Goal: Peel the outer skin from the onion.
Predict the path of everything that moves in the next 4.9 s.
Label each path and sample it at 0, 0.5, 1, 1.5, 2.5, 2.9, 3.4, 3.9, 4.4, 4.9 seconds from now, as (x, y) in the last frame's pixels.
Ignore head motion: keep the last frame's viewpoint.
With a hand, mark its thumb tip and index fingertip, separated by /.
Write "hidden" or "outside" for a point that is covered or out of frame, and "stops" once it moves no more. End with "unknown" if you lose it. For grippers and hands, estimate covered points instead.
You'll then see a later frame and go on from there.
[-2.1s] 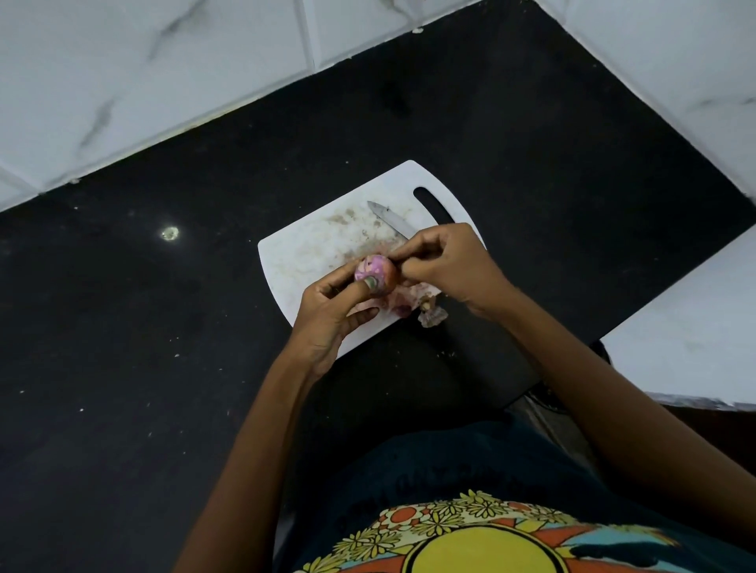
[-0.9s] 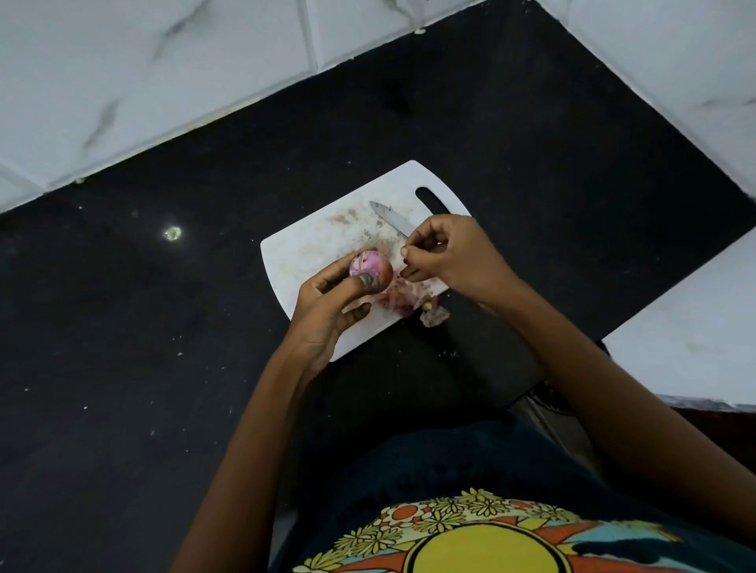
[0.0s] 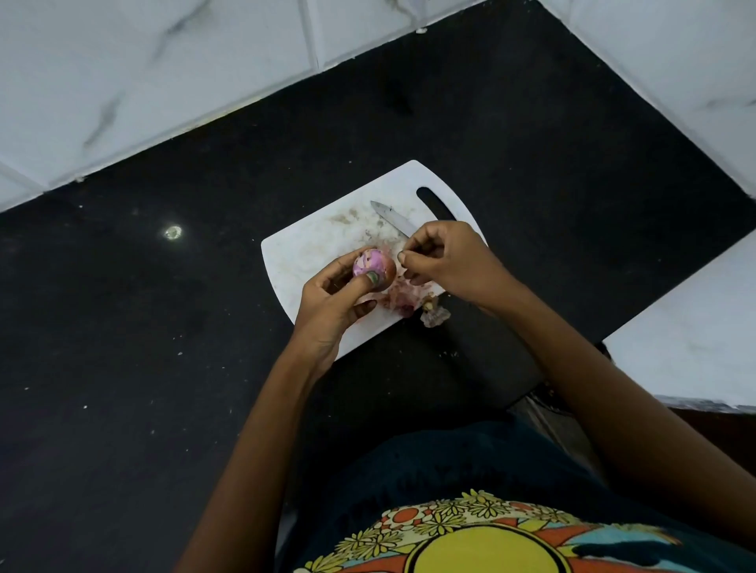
left hand: (381, 273)/(378, 252) (374, 275)/(383, 255) (374, 276)/(383, 259) (372, 274)/(381, 256) (374, 275)/(373, 250) (376, 284)/(379, 252) (379, 287)/(383, 253) (370, 275)/(379, 258) (351, 248)/(375, 257) (352, 248)/(372, 261)
right hand: (402, 256)/(402, 256) (386, 277)/(388, 260) (404, 271)/(401, 266) (394, 274)/(397, 266) (389, 278)/(394, 271) (418, 260)/(421, 261) (382, 286)/(384, 265) (398, 265)/(392, 262) (379, 277)/(374, 255) (382, 277)/(384, 273)

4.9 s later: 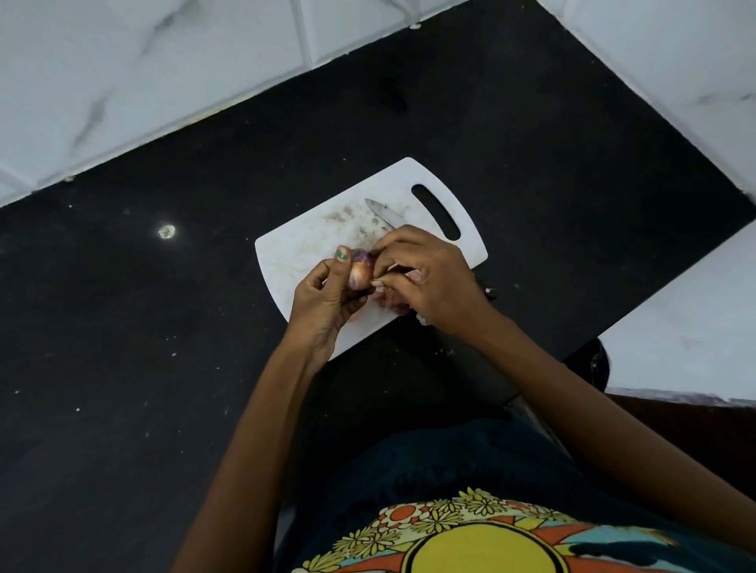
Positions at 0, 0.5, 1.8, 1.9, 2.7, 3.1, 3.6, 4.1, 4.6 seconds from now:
left hand: (347, 247)/(367, 259) (355, 261)/(368, 252) (362, 254)/(374, 246) (359, 255)/(371, 247) (356, 249)/(379, 257) (359, 252)/(384, 260) stops
right hand: (377, 276)/(379, 271) (372, 265)/(379, 252) (367, 274)/(382, 262) (372, 269)/(381, 265) (372, 268)/(376, 248) (380, 270)/(379, 254) stops

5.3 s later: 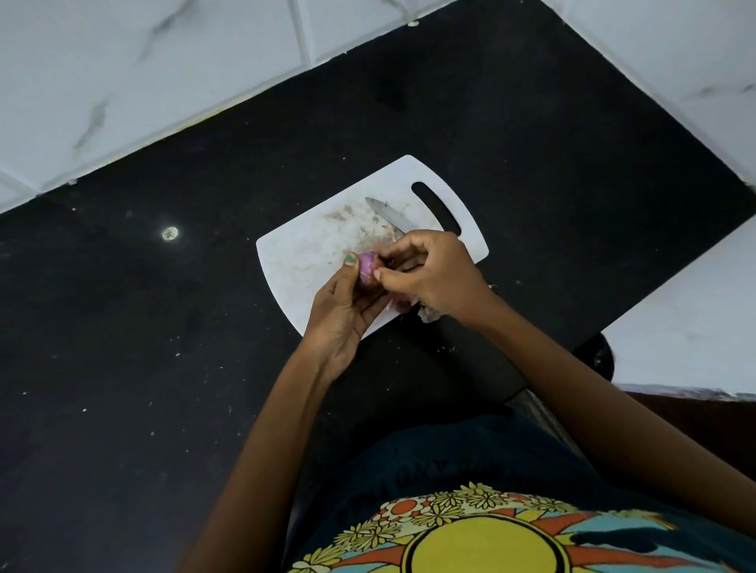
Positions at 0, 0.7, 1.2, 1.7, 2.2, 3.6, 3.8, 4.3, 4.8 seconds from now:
small red onion: (369, 269) (369, 270) (371, 272) (373, 277) (377, 274) (378, 275) (378, 279) (374, 270) (386, 274)
left hand: (355, 254)/(384, 262) (359, 252)/(381, 267) (359, 252)/(386, 273) (362, 263)/(382, 266) (366, 253)/(389, 262) stops
right hand: (377, 272)/(383, 258) (376, 273)/(373, 262) (377, 271)/(377, 273) (415, 250)/(416, 252) (373, 282)/(373, 263) (376, 280)/(383, 270) (394, 274)/(388, 266) (372, 274)/(381, 260) (409, 241)/(409, 251)

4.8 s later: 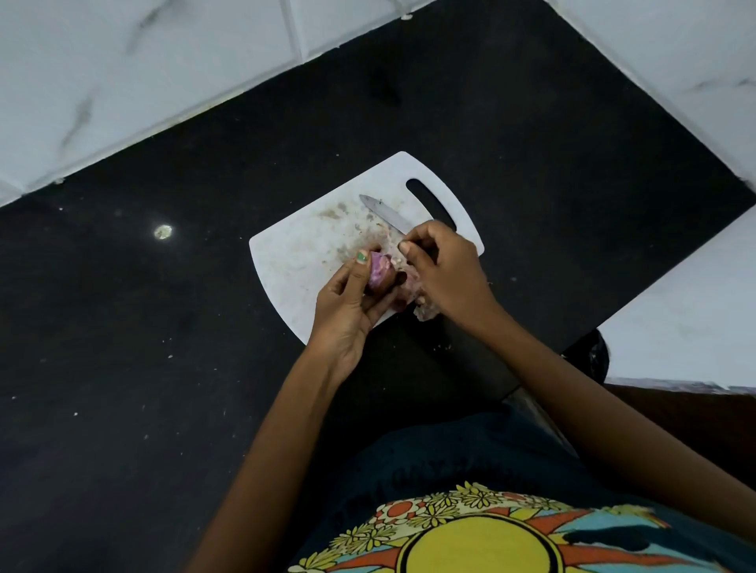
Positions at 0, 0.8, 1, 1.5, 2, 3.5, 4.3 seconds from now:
small red onion: (380, 273) (377, 280) (376, 280) (368, 277) stops
left hand: (365, 253)/(382, 251) (368, 262)/(380, 249) (366, 263)/(384, 253) (358, 260)/(383, 250) (351, 244)/(375, 255) (343, 243)/(366, 255) (353, 248)/(376, 254)
right hand: (404, 240)/(403, 249) (379, 273)/(385, 265) (397, 264)/(387, 261) (390, 256)/(399, 256) (387, 270)/(377, 256) (384, 258)/(386, 259) (370, 279)/(376, 264)

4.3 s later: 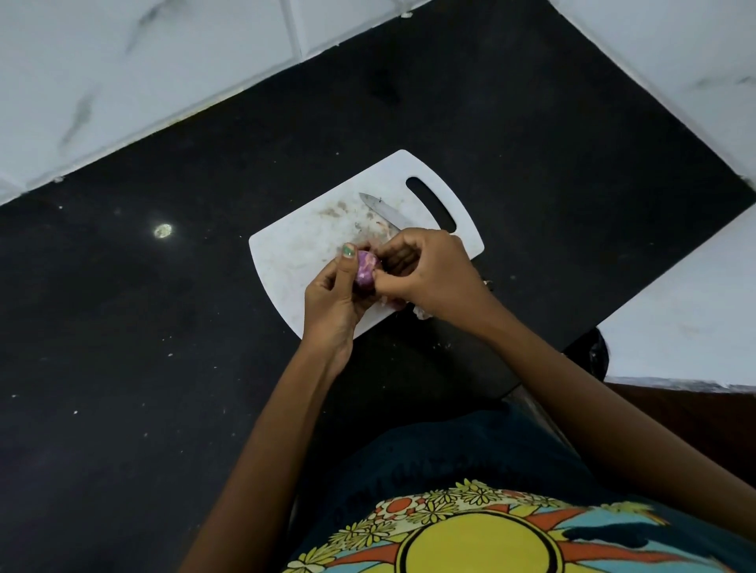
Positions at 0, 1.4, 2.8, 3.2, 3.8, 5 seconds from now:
small red onion: (366, 269) (373, 266) (369, 269) (367, 272) (362, 264) (346, 275)
left hand: (353, 246)/(376, 252) (362, 249)/(369, 238) (345, 248)/(374, 247) (340, 246)/(377, 255) (335, 232)/(374, 252) (315, 245)/(371, 267)
right hand: (370, 277)/(376, 262) (364, 275)/(371, 251) (367, 270)/(376, 258) (402, 237)/(405, 252) (367, 273)/(372, 245) (403, 241)/(394, 243)

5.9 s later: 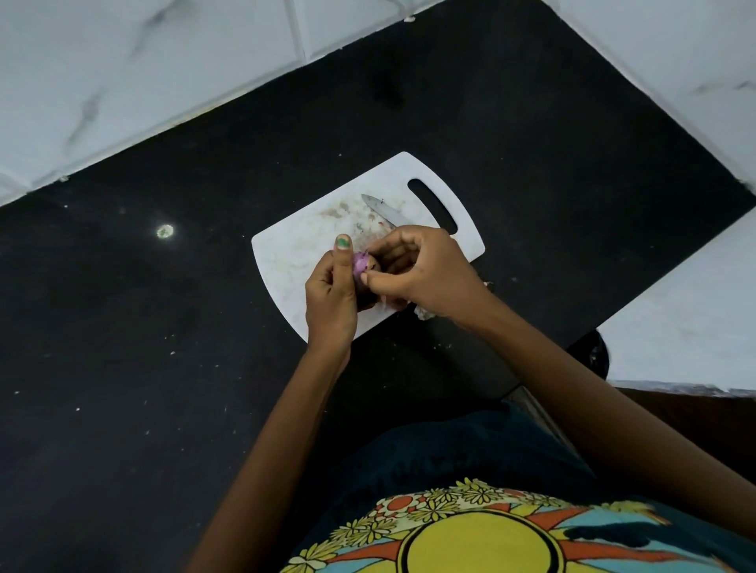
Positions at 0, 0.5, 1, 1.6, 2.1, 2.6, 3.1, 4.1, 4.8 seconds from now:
left hand: (343, 234)/(371, 268) (342, 237)/(371, 268) (343, 241)/(378, 270) (342, 246)/(371, 280) (341, 242)/(366, 274) (342, 241)/(377, 262) (338, 251)/(375, 259) (340, 245)/(377, 255) (342, 243)/(389, 255)
right hand: (361, 276)/(369, 257) (368, 274)/(374, 257) (385, 266)/(379, 258) (372, 278)/(374, 265) (367, 281)/(374, 269) (381, 261)/(378, 256) (411, 251)/(409, 253) (374, 266)/(377, 260) (398, 257)/(384, 252)

